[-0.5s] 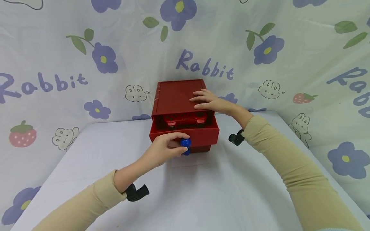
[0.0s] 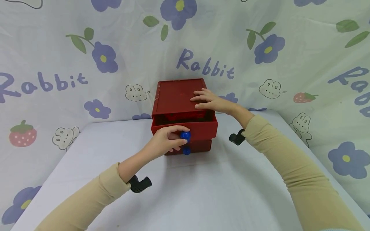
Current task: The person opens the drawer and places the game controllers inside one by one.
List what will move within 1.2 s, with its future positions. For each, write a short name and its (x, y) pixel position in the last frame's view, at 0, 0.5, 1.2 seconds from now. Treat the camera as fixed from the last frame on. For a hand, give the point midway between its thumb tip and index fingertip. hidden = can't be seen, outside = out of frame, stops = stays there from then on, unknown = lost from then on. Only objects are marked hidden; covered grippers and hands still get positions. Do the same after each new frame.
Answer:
red drawer with blue knob: (185, 129) (185, 125) (184, 120)
left hand: (182, 137) (181, 130) (181, 125)

